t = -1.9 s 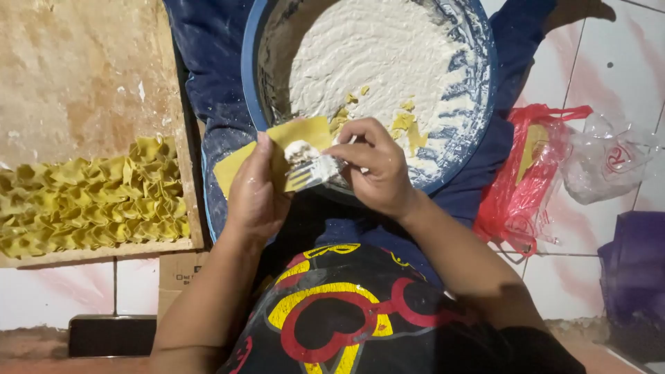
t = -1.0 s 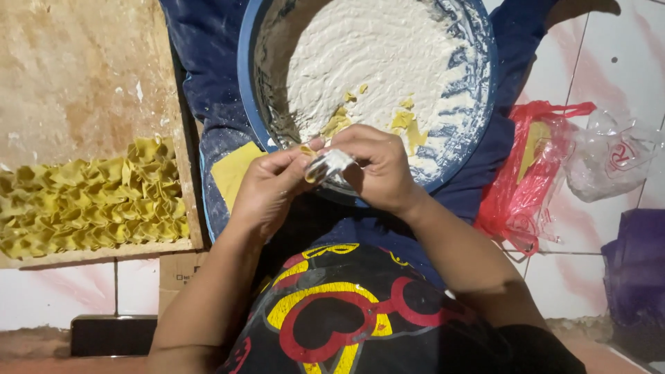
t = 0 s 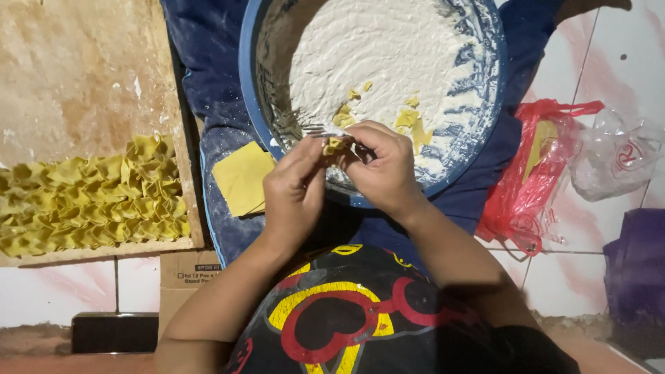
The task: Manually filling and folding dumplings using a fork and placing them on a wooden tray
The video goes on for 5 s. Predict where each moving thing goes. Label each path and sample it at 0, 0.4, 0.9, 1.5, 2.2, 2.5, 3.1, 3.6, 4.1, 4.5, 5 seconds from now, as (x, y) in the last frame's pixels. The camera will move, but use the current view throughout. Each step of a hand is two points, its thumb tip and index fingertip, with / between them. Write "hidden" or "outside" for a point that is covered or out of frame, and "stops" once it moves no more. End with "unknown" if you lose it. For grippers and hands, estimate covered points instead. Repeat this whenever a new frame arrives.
metal fork: (338, 136) (339, 128) (326, 117) (358, 135) (350, 161) (335, 153) (290, 132) (303, 132) (320, 139) (305, 167) (328, 152)
yellow dumpling wrapper: (336, 146) (242, 149) (102, 129) (121, 145) stops
yellow dumpling wrapper: (243, 179) (243, 179) (243, 179) (243, 179) (245, 157) (238, 153) (263, 156) (235, 144) (243, 137) (283, 151) (284, 161)
left hand: (327, 160)/(330, 138) (268, 156)/(254, 139) (97, 134)/(95, 128) (185, 159)/(190, 167) (266, 173)/(266, 176) (254, 170)/(253, 174) (265, 157)/(269, 164) (229, 144)/(229, 122) (201, 128)/(224, 118) (270, 137)/(298, 143) (291, 158)/(300, 139)
right hand: (332, 149)/(335, 144) (337, 140)/(330, 131) (339, 137)/(332, 128) (375, 143)/(371, 141) (358, 160)/(356, 167) (341, 158)/(338, 159) (290, 162)/(297, 140) (319, 152)/(317, 141) (333, 149)/(331, 147) (300, 151)/(298, 148) (313, 149)/(308, 145)

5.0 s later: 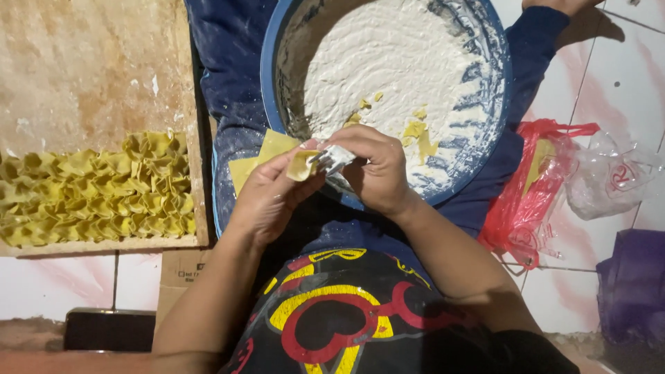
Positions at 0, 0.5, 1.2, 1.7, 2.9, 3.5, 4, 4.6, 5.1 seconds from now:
metal fork: (341, 158) (350, 137) (333, 142) (349, 111) (355, 155) (345, 163) (318, 153) (325, 178) (353, 166)
yellow dumpling wrapper: (303, 164) (321, 160) (325, 150) (198, 133) (117, 142) stops
yellow dumpling wrapper: (276, 146) (276, 146) (276, 146) (276, 146) (288, 144) (259, 150) (292, 152) (300, 158) (317, 171)
left hand: (302, 162)/(311, 145) (307, 159)/(311, 145) (318, 163)/(315, 139) (191, 132)/(178, 135) (315, 172)/(297, 154) (230, 146)/(232, 144) (255, 145)/(273, 140) (257, 135)/(305, 137) (293, 154)/(317, 142)
right hand: (327, 154)/(322, 151) (342, 151)/(340, 137) (325, 153)/(324, 147) (346, 135)/(339, 127) (375, 163)/(371, 165) (357, 163)/(353, 162) (331, 165)/(327, 155) (325, 164)/(320, 163) (340, 166)/(335, 159)

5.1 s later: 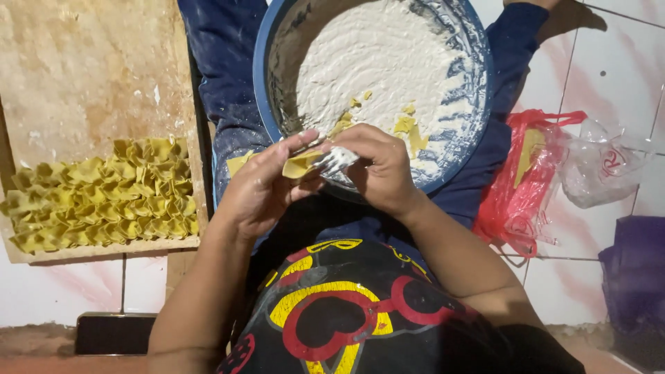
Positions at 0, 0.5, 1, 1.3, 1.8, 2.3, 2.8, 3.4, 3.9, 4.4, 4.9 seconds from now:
metal fork: (343, 158) (346, 181) (383, 140) (366, 143) (345, 147) (353, 139) (354, 139) (381, 147) (363, 154) (361, 138) (333, 159)
yellow dumpling wrapper: (303, 163) (338, 164) (357, 165) (373, 156) (352, 160) (114, 143) (108, 145) (141, 142) stops
yellow dumpling wrapper: (238, 164) (238, 164) (238, 164) (238, 164) (238, 164) (238, 164) (238, 164) (238, 164) (284, 158) (279, 163) (301, 159)
left hand: (284, 149)/(309, 136) (330, 170)/(332, 155) (334, 161)/(332, 150) (344, 163)/(345, 145) (345, 169)/(342, 156) (121, 134)/(103, 143) (111, 141)/(99, 147) (300, 176)/(296, 175) (313, 173)/(307, 176) (274, 155)/(275, 161) (271, 146)/(290, 139)
right hand: (329, 158)/(324, 152) (346, 171)/(337, 169) (371, 158)/(370, 165) (354, 166)/(363, 154) (360, 159)/(350, 150) (357, 147)/(357, 140) (359, 145)/(357, 138) (395, 151)/(395, 155) (375, 147)/(370, 154) (373, 150)/(367, 145) (342, 164)/(340, 156)

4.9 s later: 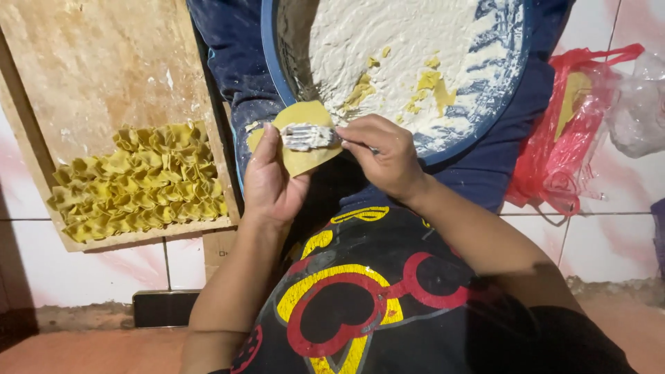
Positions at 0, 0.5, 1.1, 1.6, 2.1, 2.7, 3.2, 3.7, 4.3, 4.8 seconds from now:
metal fork: (330, 137) (331, 152) (344, 131) (355, 110) (351, 113) (353, 101) (364, 86) (395, 112) (362, 116) (376, 100)
yellow dumpling wrapper: (306, 137) (310, 134) (325, 139) (334, 132) (344, 125) (177, 136) (82, 135) (80, 144) stops
yellow dumpling wrapper: (256, 140) (256, 140) (256, 140) (256, 140) (256, 140) (256, 140) (256, 140) (256, 140) (266, 147) (226, 143)
left hand: (267, 127)/(289, 117) (266, 115)/(313, 112) (324, 144)/(326, 120) (317, 131)/(321, 120) (335, 143)/(331, 117) (194, 126)/(183, 127) (88, 139)/(80, 141) (260, 163)/(256, 163) (267, 162)/(266, 172) (177, 132)/(194, 139)
right hand: (341, 141)/(337, 133) (338, 136)/(329, 137) (343, 133)/(340, 135) (361, 125)/(356, 113) (342, 137)/(343, 124) (357, 112)/(349, 111) (367, 108)/(359, 99) (416, 121)/(414, 123) (377, 120)/(376, 124) (392, 107)/(389, 109)

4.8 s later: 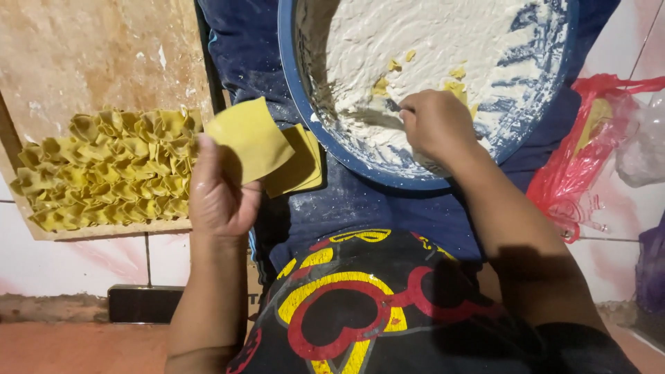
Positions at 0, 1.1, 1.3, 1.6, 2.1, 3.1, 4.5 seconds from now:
metal fork: (391, 106) (352, 133) (365, 127) (347, 152) (357, 142) (372, 114) (378, 100)
yellow dumpling wrapper: (249, 140) (319, 132) (292, 116) (323, 127) (319, 156) (339, 137) (53, 118)
left hand: (200, 124)/(217, 134) (274, 125)/(299, 112) (245, 116)/(271, 101) (277, 116)/(318, 120) (300, 114)/(336, 115) (330, 142)/(326, 127) (52, 125)/(42, 125)
right hand: (406, 115)/(402, 117) (366, 140)/(360, 129) (381, 133)/(374, 123) (352, 135)/(348, 136) (341, 143)/(343, 132) (360, 125)/(356, 133) (384, 119)/(377, 103)

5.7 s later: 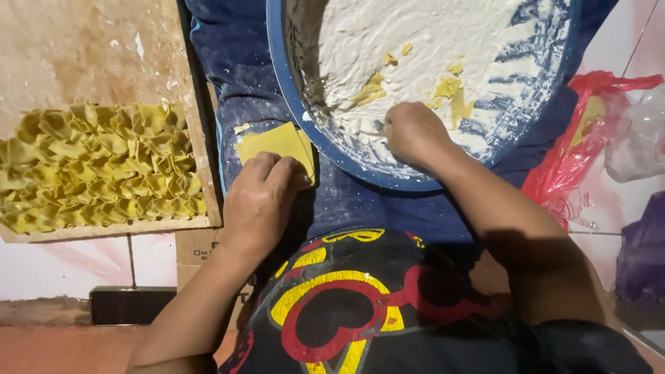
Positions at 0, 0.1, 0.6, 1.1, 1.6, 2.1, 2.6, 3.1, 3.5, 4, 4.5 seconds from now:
metal fork: (382, 129) (373, 125) (365, 119) (364, 105) (346, 101) (340, 130) (347, 154) (366, 137) (340, 162) (372, 118) (337, 133)
yellow dumpling wrapper: (274, 149) (274, 149) (269, 149) (269, 147) (234, 134) (307, 126) (317, 138) (323, 153) (332, 147) (345, 147) (310, 154)
left hand: (305, 169)/(295, 169) (302, 166)/(294, 169) (297, 167)/(295, 166) (290, 165)/(287, 162) (204, 126)/(217, 117) (262, 118)/(288, 106) (269, 112)/(316, 113) (308, 133)/(331, 113) (332, 146)/(334, 128) (339, 147)/(335, 129) (331, 155)/(337, 148)
right hand: (391, 129)/(392, 137) (384, 127)/(384, 138) (377, 124)/(374, 130) (376, 110)/(373, 117) (365, 115)/(360, 113) (350, 140)/(350, 128) (350, 134)/(346, 135) (355, 131)/(347, 131) (346, 143)/(337, 144) (364, 133)/(358, 139) (337, 134)/(334, 128)

